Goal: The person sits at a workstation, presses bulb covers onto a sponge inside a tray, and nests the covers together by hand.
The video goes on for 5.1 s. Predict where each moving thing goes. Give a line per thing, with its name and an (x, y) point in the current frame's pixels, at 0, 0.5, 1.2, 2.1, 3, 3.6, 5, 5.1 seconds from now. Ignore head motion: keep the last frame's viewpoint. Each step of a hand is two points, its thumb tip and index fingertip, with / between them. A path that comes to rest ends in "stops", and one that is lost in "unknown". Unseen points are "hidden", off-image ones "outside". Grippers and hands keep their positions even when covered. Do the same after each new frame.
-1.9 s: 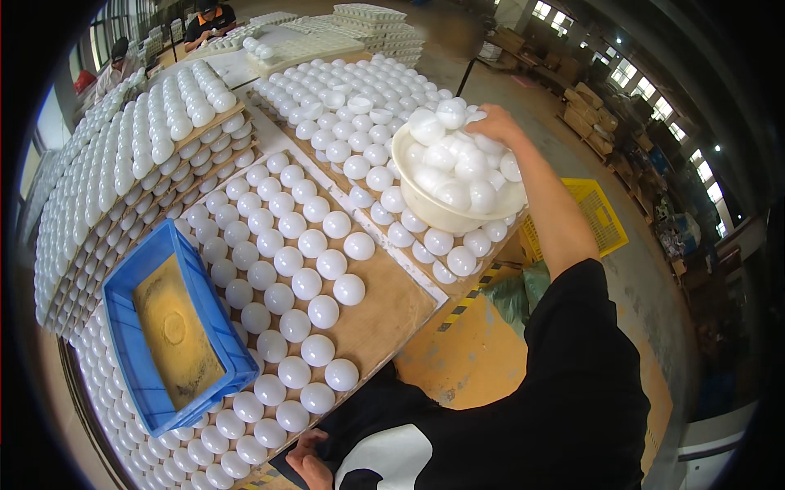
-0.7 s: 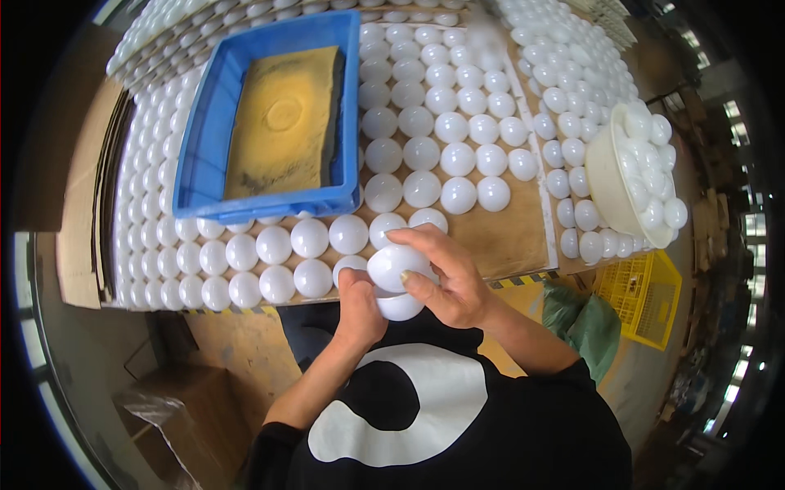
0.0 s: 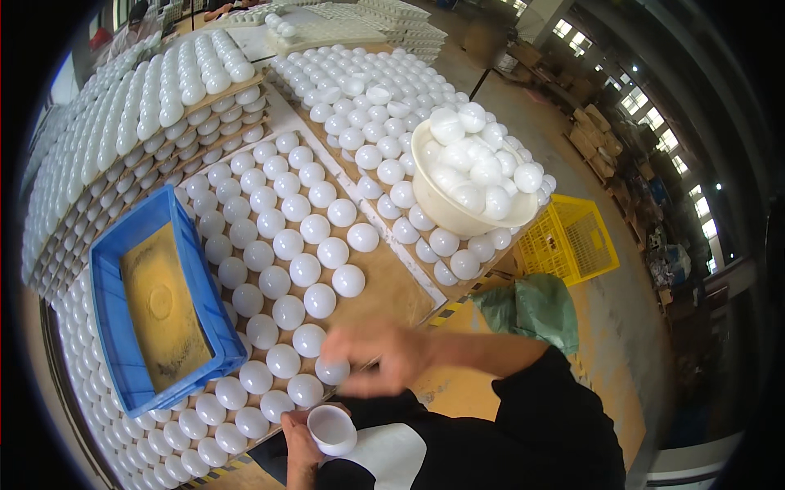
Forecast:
white bulb cover: (337, 443) (339, 442) (337, 445) (339, 466) (333, 460) (328, 464) stops
white bulb cover: (330, 428) (331, 427) (326, 429) (334, 462) (330, 453) (322, 458) stops
white bulb cover: hidden (460, 113) (324, 398) (326, 439) (362, 282) (164, 294) (380, 257) (377, 257)
white bulb cover: hidden hidden hidden (332, 456) (328, 445) (317, 451) stops
left hand: (316, 420)/(326, 420) (312, 420)/(337, 416) (310, 431)/(327, 414) (313, 449)/(319, 430) (311, 451)/(325, 431) (303, 459)/(309, 436) (301, 455)/(316, 437) (301, 458)/(316, 439)
right hand: (350, 371)/(336, 350) (467, 130)/(458, 98) (348, 412)/(302, 385) (341, 445)/(330, 433) (353, 313)/(342, 273) (167, 306)/(154, 289) (375, 269)/(383, 239) (373, 269)/(381, 239)

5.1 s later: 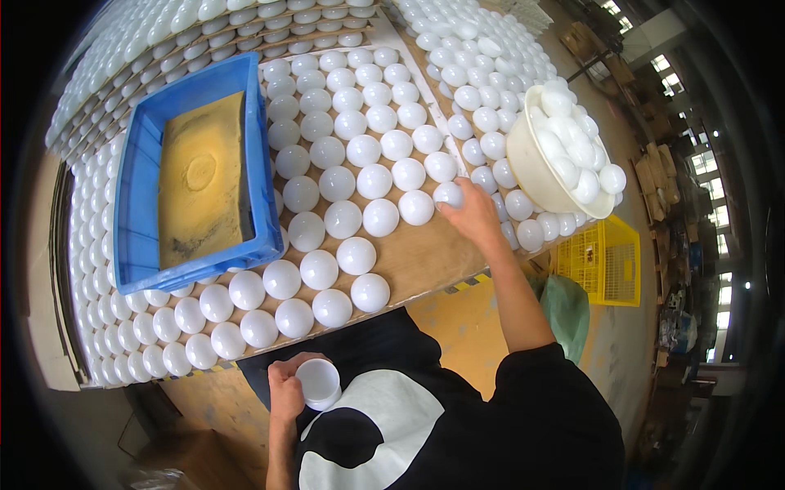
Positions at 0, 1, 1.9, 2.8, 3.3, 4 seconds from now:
white bulb cover: (321, 399) (324, 402) (323, 400) (329, 396) (307, 395) (299, 387)
white bulb cover: (319, 390) (319, 385) (315, 383) (326, 380) (299, 376) (261, 371)
white bulb cover: (318, 381) (232, 306) (200, 174) (395, 254) stops
left hand: (301, 381)/(324, 364) (300, 389)/(321, 372) (298, 390)/(319, 371) (306, 380)/(322, 367) (288, 379)/(295, 365) (282, 387)/(295, 364)
right hand: (442, 206)/(458, 180) (251, 305)/(252, 299) (208, 181)/(193, 163) (401, 270)/(402, 236) (325, 401)/(317, 388) (277, 379)/(281, 372)

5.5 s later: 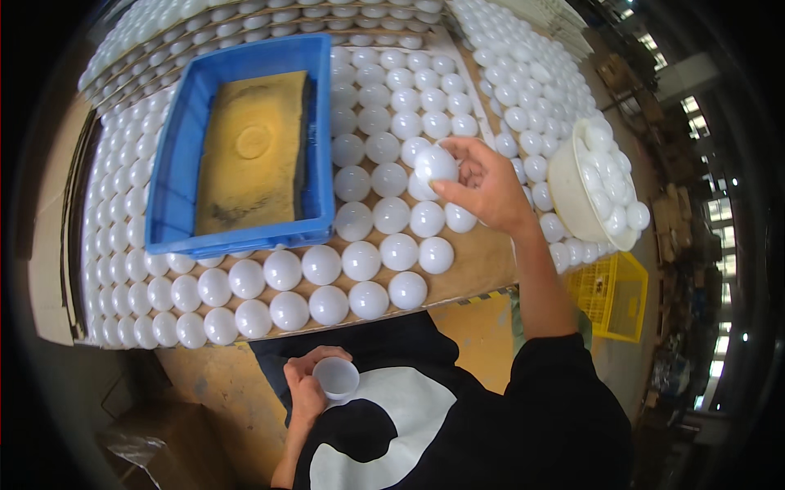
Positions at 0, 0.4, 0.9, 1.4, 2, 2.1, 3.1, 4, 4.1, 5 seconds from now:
white bulb cover: (335, 380) (349, 366) (327, 339) (264, 131) (256, 139) (260, 125) (495, 240) stops
white bulb cover: (435, 167) (470, 252) stops
white bulb cover: hidden hidden hidden hidden hidden hidden hidden (659, 216) (622, 230) (320, 275)
white bulb cover: (637, 216) (637, 216) (637, 216) (637, 216) (637, 216) (637, 216) (637, 216) (658, 215) (619, 229) (298, 340)
left hand: (323, 380)/(344, 364) (339, 363)/(361, 353) (298, 347)/(325, 309) (304, 371)/(323, 345) (302, 389)/(318, 368) (307, 387)/(324, 363) (337, 363)/(353, 354) (339, 361)/(355, 355) (349, 358)/(366, 352) (281, 339)/(301, 326)
right hand: (436, 188)/(441, 153) (466, 264)/(480, 237) (343, 366)/(329, 321) (257, 165)/(258, 111) (261, 149)/(260, 126) (254, 134)/(260, 109) (510, 241)/(525, 218) (645, 224)/(662, 200) (601, 255)/(619, 207) (322, 309)/(304, 234)

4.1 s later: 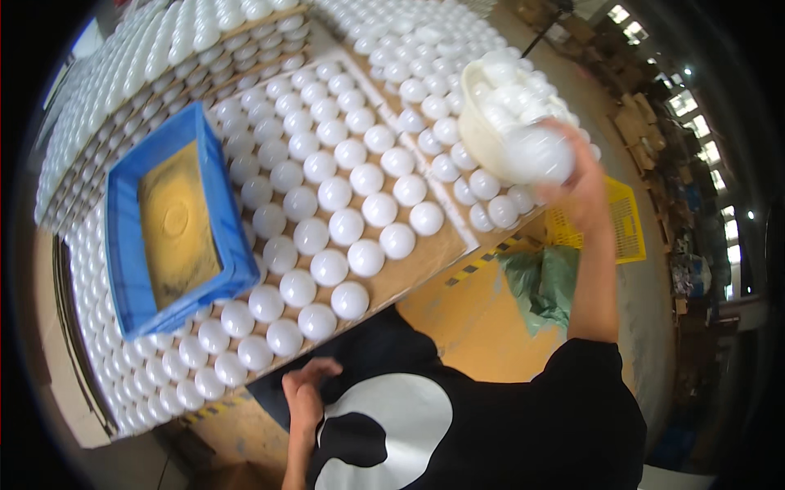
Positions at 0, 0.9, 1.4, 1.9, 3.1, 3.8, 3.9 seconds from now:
white bulb cover: (538, 157) (229, 319) (180, 215) (189, 185) (382, 288) stops
white bulb cover: (538, 157) (267, 378) (293, 406) (306, 393) (336, 364) (177, 224) (163, 209)
left hand: (316, 381)/(335, 370) (251, 380)/(260, 364) (285, 414)/(294, 395) (297, 405)/(308, 384) (327, 373)/(347, 354) (306, 402)/(320, 385) (310, 403)/(323, 387)
right hand: (524, 194)/(527, 133) (240, 348)/(210, 290) (188, 225)/(175, 208) (192, 210)/(189, 167) (367, 362)/(357, 323) (180, 260)/(167, 210) (167, 231)/(154, 195)

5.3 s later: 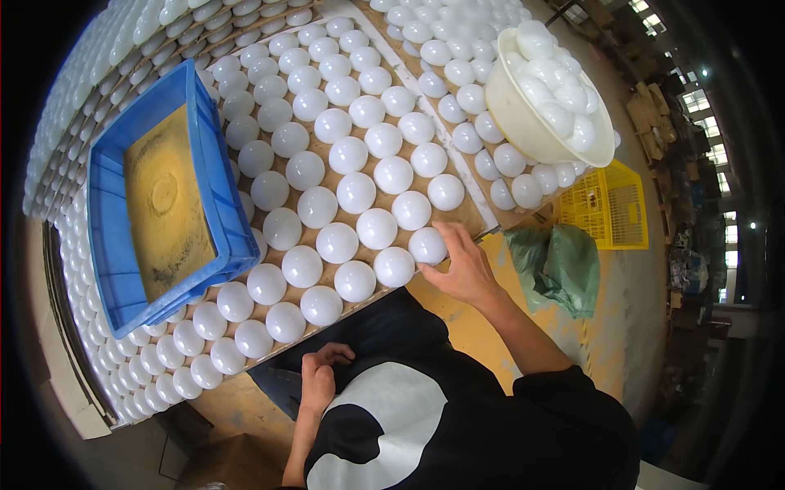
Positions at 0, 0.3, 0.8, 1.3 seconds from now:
right hand: (425, 265)/(438, 223) (427, 261)/(441, 217) (579, 127)/(590, 100) (514, 42)/(530, 15)

